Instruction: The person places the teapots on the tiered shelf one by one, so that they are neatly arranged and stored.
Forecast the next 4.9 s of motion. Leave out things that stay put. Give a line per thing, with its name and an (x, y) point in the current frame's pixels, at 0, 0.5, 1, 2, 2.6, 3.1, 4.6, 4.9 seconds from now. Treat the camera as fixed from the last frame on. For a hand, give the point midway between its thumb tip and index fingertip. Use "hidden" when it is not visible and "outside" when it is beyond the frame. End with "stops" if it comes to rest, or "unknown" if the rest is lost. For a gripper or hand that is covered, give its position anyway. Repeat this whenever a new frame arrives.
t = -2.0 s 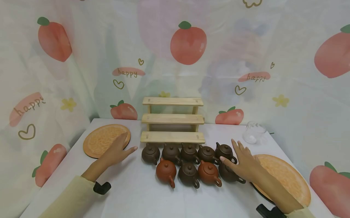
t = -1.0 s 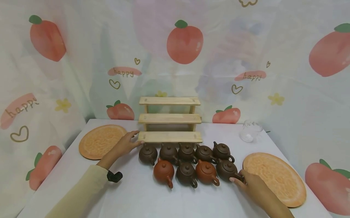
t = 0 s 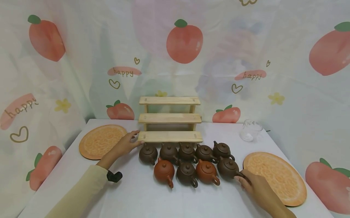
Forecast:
dark brown clay teapot: (227, 168) (227, 160) (219, 140) (197, 96) (193, 95) stops
right hand: (242, 178) (242, 170) (234, 151) (210, 104) (203, 101) (202, 101) unknown

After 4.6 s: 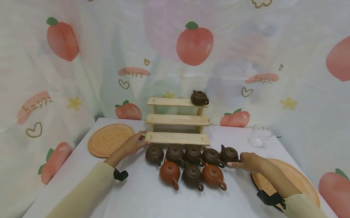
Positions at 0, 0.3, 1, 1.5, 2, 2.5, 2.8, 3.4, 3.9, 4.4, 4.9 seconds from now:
dark brown clay teapot: hidden (229, 155) (228, 155) (228, 155) (229, 153) (226, 144) (219, 137) (195, 122) (182, 104) (180, 97) (180, 97)

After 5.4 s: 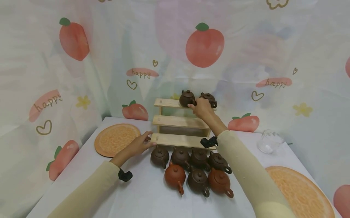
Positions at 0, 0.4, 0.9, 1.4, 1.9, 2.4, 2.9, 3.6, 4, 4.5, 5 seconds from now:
dark brown clay teapot: (217, 162) (217, 162) (217, 162) (218, 161) (218, 161) (221, 162) (220, 162) (222, 161) (221, 156) (208, 141) (190, 125)
right hand: (197, 106) (207, 126) (232, 161) (232, 169) (232, 172) (235, 173) (235, 173) (237, 171) (235, 166) (222, 151) (203, 135)

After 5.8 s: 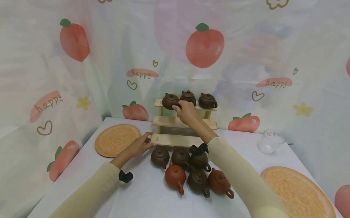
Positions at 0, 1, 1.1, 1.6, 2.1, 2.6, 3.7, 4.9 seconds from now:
red clay teapot: (219, 182) (219, 182) (219, 182) (219, 182) (219, 182) (219, 182) (224, 178) (223, 170)
right hand: (181, 110) (177, 104) (177, 105) (183, 121) (208, 146) (230, 178) (238, 191) (238, 182)

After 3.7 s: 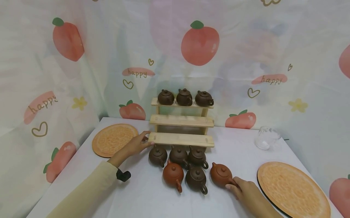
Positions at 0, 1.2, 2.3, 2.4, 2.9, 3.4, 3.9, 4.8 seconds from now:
red clay teapot: (221, 175) (221, 167) (216, 131) (214, 127) (206, 118) stops
right hand: (235, 187) (235, 179) (228, 144) (226, 139) (217, 128) (216, 127) (216, 127) (211, 164)

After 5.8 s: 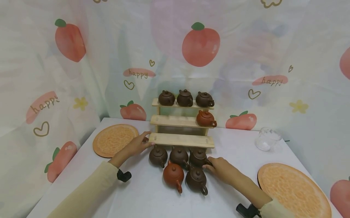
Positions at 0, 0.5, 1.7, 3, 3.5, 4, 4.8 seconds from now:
dark brown clay teapot: (198, 157) (200, 159) (200, 152) (188, 121) (185, 116) stops
right hand: (212, 167) (213, 169) (213, 162) (200, 131) (197, 125) (195, 126) (200, 136)

